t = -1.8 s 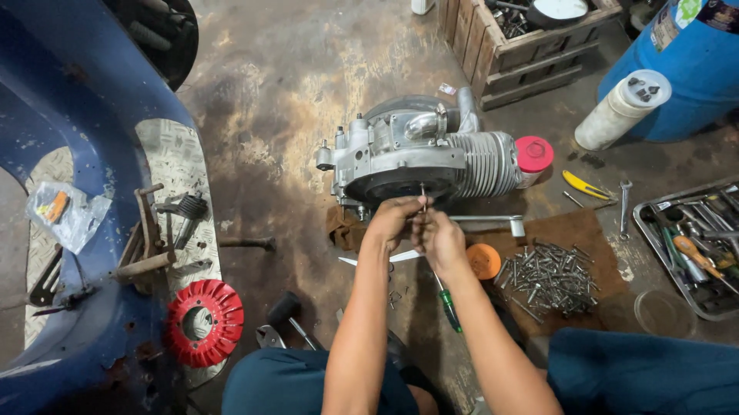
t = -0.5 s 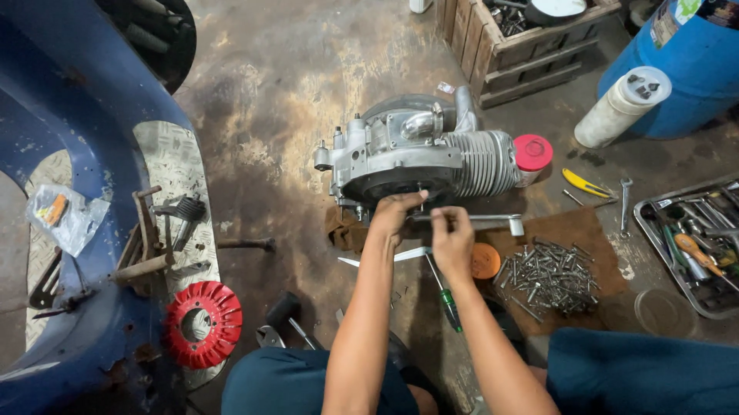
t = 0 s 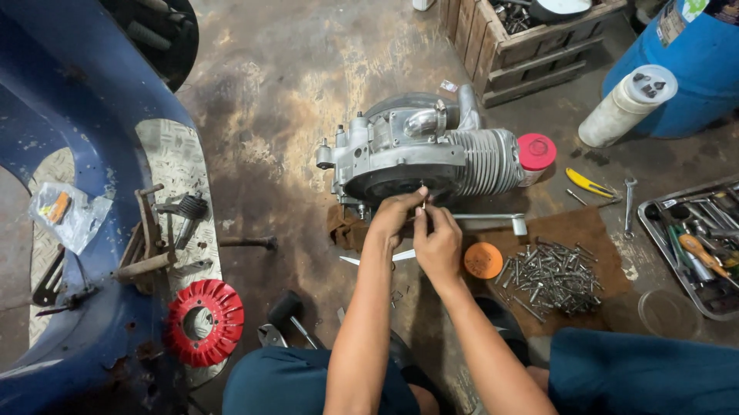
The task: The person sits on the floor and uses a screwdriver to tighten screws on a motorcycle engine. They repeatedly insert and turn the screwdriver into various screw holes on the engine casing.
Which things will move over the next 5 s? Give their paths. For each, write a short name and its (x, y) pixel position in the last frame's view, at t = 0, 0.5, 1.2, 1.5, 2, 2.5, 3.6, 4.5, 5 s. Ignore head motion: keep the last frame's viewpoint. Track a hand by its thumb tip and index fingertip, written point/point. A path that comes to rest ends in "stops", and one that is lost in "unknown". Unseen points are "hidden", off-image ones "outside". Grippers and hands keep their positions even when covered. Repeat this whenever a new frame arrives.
left hand: (424, 191)/(424, 196) (425, 195)/(427, 198) (425, 195)/(425, 199) (426, 201)/(428, 203) (408, 195)/(410, 198) (369, 192)/(375, 199) (354, 163)/(354, 157) stops
right hand: (418, 211)/(419, 210) (433, 206)/(415, 215) (417, 209)/(418, 210) (425, 208)/(427, 215) (426, 204)/(424, 201) (429, 192)/(430, 197) (420, 190)/(425, 195) stops

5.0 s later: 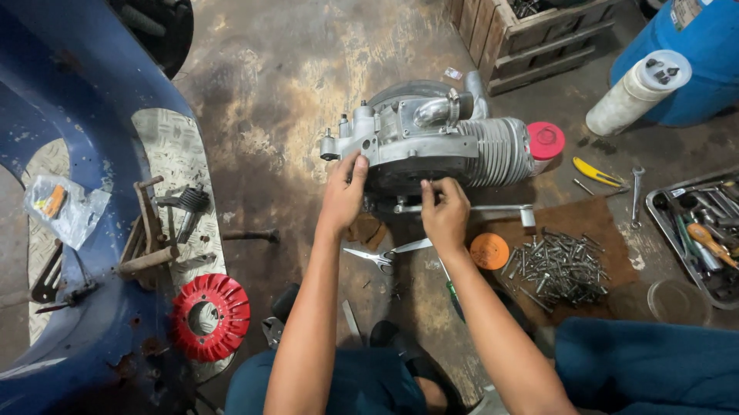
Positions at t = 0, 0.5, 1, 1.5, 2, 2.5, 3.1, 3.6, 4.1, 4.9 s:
right hand: (426, 183)/(429, 191) (430, 182)/(427, 191) (440, 178)/(418, 179) (439, 174)/(431, 175) (446, 173)/(438, 180) (433, 173)/(436, 182) (455, 181)/(443, 184) (431, 186)/(451, 184) (428, 184)/(436, 194) (418, 188)/(420, 187)

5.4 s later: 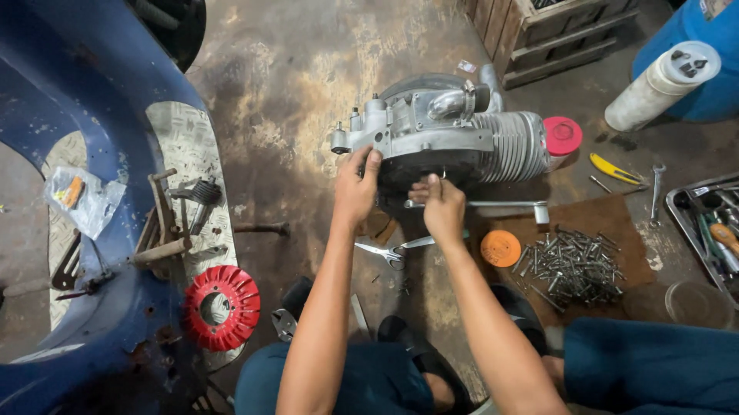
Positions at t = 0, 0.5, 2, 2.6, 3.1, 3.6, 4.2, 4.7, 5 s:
small thin silver metal tool: (443, 175) (433, 176) (427, 182) (425, 176) (429, 175) (431, 177) (427, 174) (457, 170) (460, 173)
right hand: (434, 178)/(419, 185) (432, 171)/(434, 174) (446, 175)/(438, 177) (445, 171)/(437, 175) (451, 170)/(440, 173) (418, 181)/(443, 170) (426, 176)/(450, 184) (452, 168)/(444, 192) (466, 169)/(440, 172)

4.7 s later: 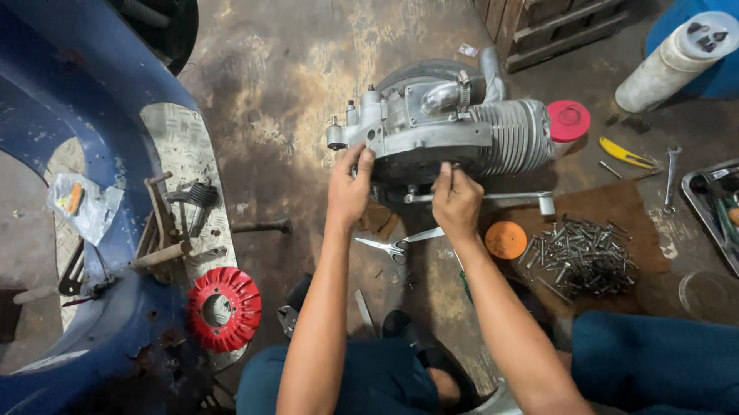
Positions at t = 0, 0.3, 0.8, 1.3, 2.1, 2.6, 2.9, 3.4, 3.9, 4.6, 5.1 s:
small thin silver metal tool: (453, 167) (457, 168) (460, 172) (451, 170) (438, 167) (435, 166) (439, 172) (439, 174) (439, 177) stops
right hand: (447, 165)/(439, 190) (463, 164)/(436, 168) (445, 168)/(434, 175) (439, 167)/(442, 180) (430, 170)/(427, 183) (439, 167)/(435, 167) (430, 176)/(434, 177) (447, 173)/(445, 174) (442, 169)/(449, 173) (434, 186)/(429, 184) (436, 179)/(427, 177)

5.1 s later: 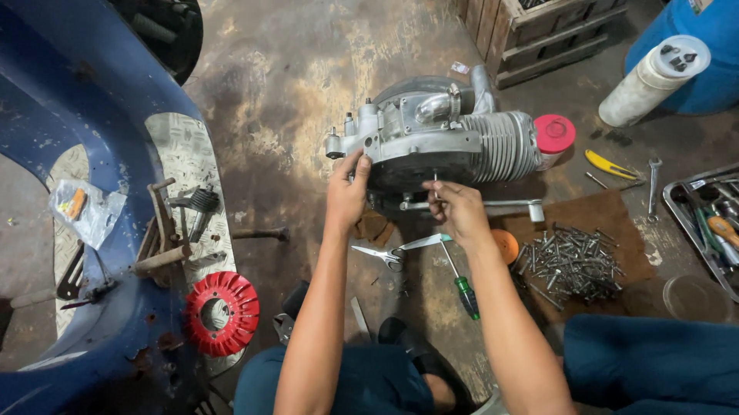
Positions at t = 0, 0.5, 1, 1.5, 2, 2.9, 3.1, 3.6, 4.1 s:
left hand: (368, 162)/(367, 152) (368, 162)/(367, 153) (368, 161)/(368, 152) (369, 162)/(368, 151) (397, 188)/(402, 196) (428, 176)/(429, 184) stops
right hand: (436, 184)/(427, 182) (449, 195)/(440, 185) (437, 192)/(432, 191) (444, 182)/(430, 181) (431, 186)/(432, 188) stops

